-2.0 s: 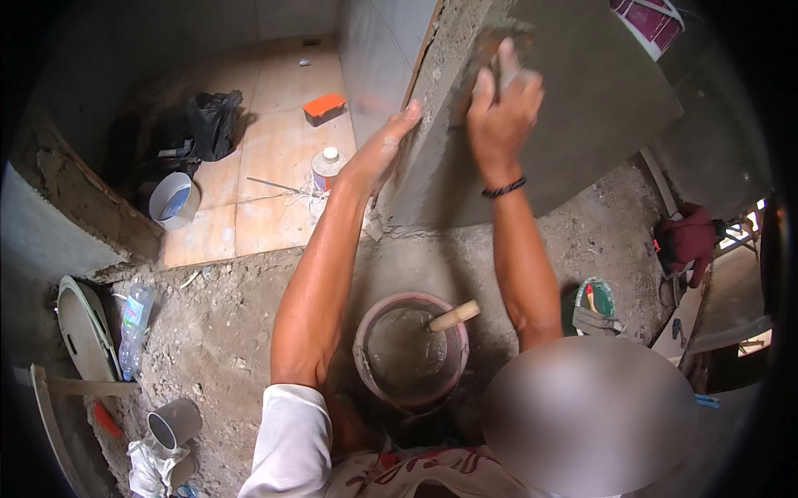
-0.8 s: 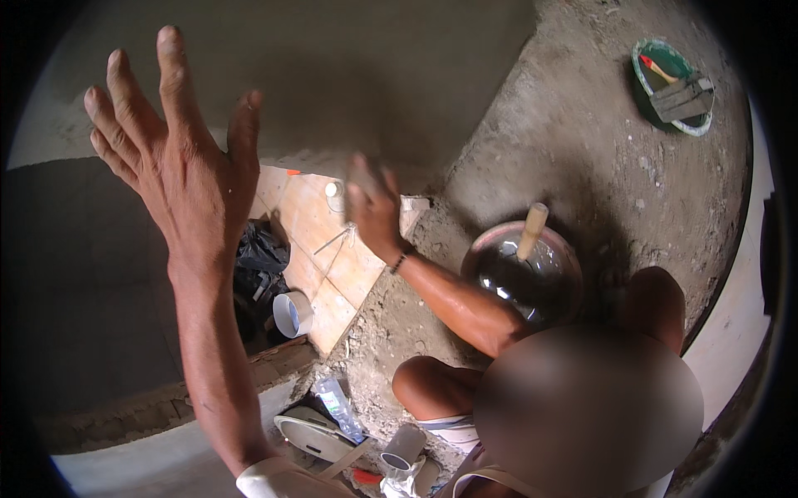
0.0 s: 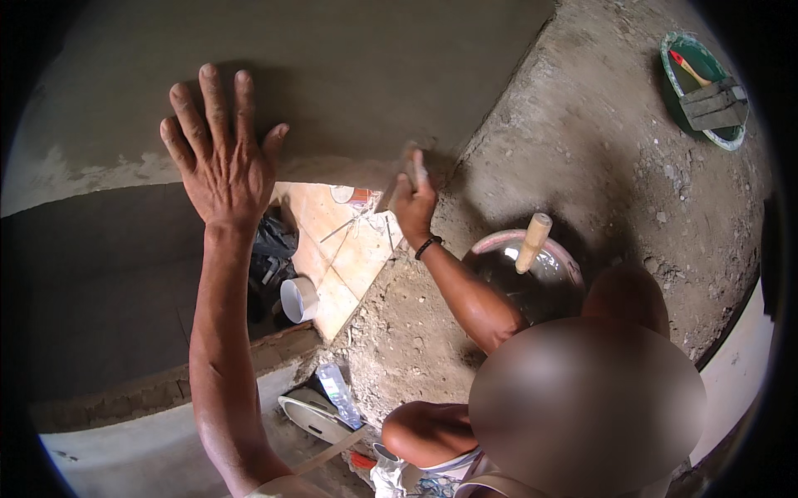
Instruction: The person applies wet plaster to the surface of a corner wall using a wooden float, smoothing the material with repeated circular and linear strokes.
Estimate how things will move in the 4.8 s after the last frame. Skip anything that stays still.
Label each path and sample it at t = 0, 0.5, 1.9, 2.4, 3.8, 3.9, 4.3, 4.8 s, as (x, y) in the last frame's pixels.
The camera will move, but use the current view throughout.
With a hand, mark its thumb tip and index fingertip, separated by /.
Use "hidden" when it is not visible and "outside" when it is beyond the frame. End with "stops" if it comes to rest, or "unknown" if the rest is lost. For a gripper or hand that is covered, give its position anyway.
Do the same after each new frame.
rectangular plastering float: (403, 174) (410, 140) (256, 66) (283, 59) outside outside hidden hidden
left hand: (285, 123)/(246, 68) (177, 74)/(96, 52) (138, 52)/(78, 66) (135, 60)/(80, 71) unknown
right hand: (401, 173)/(417, 149) (402, 137)/(423, 110) (270, 72)/(218, 62) (292, 67)/(248, 66) outside outside unknown

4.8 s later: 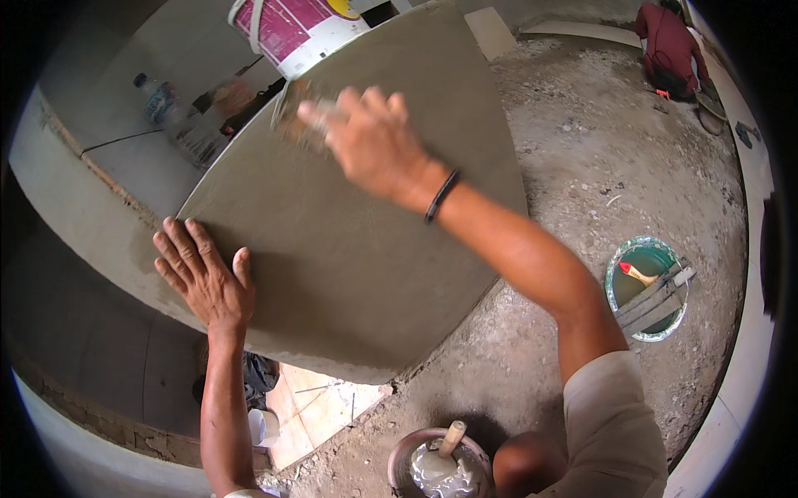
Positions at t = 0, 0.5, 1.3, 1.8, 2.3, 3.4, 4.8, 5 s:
rectangular plastering float: (314, 122) (489, 185) (265, 231) (314, 293) (369, 258) (437, 242) (450, 245) (461, 173)
left hand: (240, 243)/(187, 217) (257, 232)/(201, 205) (232, 256)/(183, 222) (232, 249)/(182, 218) (234, 258)/(174, 224) (236, 249)/(174, 216) (231, 242)/(172, 212) (222, 253)/(164, 220)
right hand: (337, 134)/(305, 107) (491, 177)/(502, 158) (287, 250)/(264, 227) (330, 300)/(303, 286) (385, 276)/(370, 253) (436, 251)/(438, 226) (450, 250)/(452, 227) (461, 165)/(460, 148)

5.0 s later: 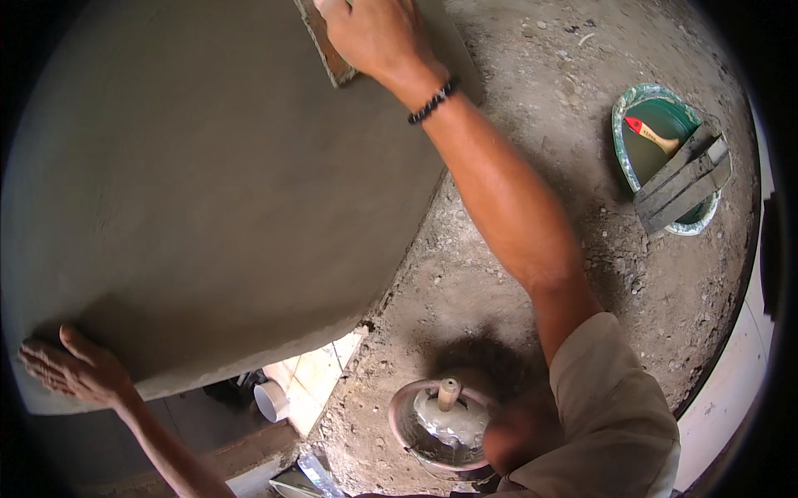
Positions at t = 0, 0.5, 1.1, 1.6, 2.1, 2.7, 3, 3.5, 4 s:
rectangular plastering float: (332, 27) (283, 113) (330, 85) (362, 156) (398, 236) (390, 182) (404, 204) (371, 116) outside
right hand: (325, 14)/outside (302, 134)/(278, 98) (334, 106)/(322, 73) (362, 174)/(358, 141) (398, 231)/(413, 205) (388, 185)/(399, 150) (401, 199)/(415, 172) (369, 125)/(362, 87) outside

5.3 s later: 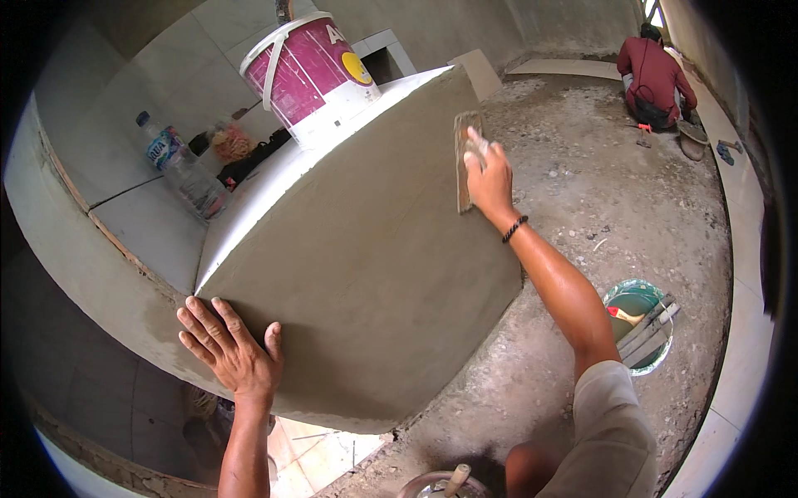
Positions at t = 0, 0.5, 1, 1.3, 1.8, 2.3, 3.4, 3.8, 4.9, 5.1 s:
rectangular plastering float: (469, 159) (471, 90) (479, 106) (480, 95) (458, 99) (479, 88) (475, 243) (421, 312) (358, 324) (397, 198)
right hand: (467, 159)/(466, 133) (467, 83)/(467, 62) (479, 100)/(480, 79) (475, 91)/(474, 71) (462, 89)/(457, 63) (476, 82)/(474, 61) (464, 238)/(467, 214) (422, 322)/(415, 302) (371, 330)/(352, 310) (402, 216)/(390, 187)

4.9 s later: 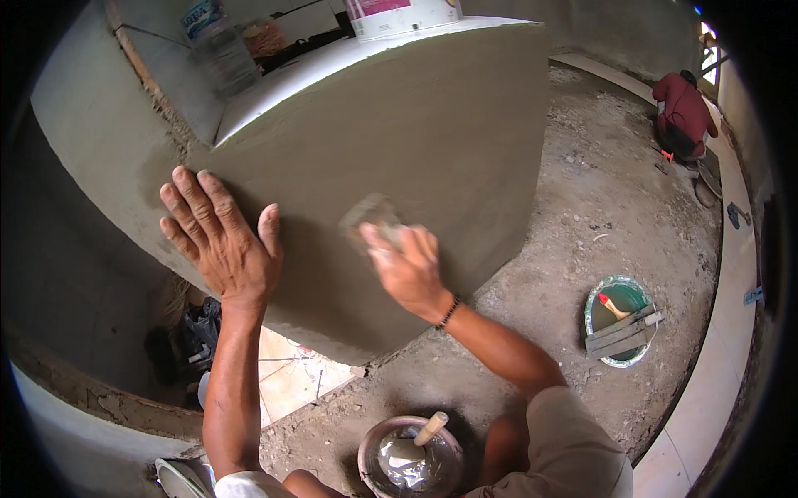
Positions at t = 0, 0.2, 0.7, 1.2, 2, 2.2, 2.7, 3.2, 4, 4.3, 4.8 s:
rectangular plastering float: (378, 232) (455, 112) (373, 75) (350, 171) (454, 118) (478, 215) (445, 244) (331, 282) (447, 202) (327, 176) (383, 146)
right hand: (388, 242)/(376, 214) (454, 131)/(451, 99) (394, 102)/(376, 63) (383, 182)/(353, 159) (457, 131)/(456, 98) (479, 212)/(483, 189) (437, 245)/(439, 222) (353, 282)/(321, 272) (432, 213)/(435, 186) (358, 204)/(341, 175) (409, 175)/(397, 146)

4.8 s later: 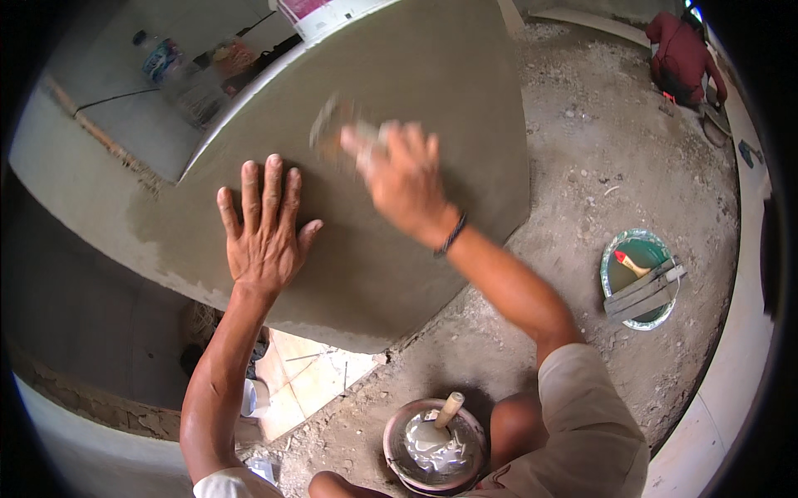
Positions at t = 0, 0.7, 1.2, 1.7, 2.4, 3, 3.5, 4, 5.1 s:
rectangular plastering float: (349, 134) (439, 231) (467, 217) (453, 207) (278, 293) (295, 157) (287, 163) (326, 156) (432, 180)
right hand: (382, 157)/(362, 132) (445, 231)/(447, 210) (460, 215)/(467, 195) (447, 206)/(451, 185) (300, 285)/(275, 269) (313, 187)/(292, 152) (315, 195)/(296, 164) (357, 184)/(341, 156) (436, 200)/(439, 174)

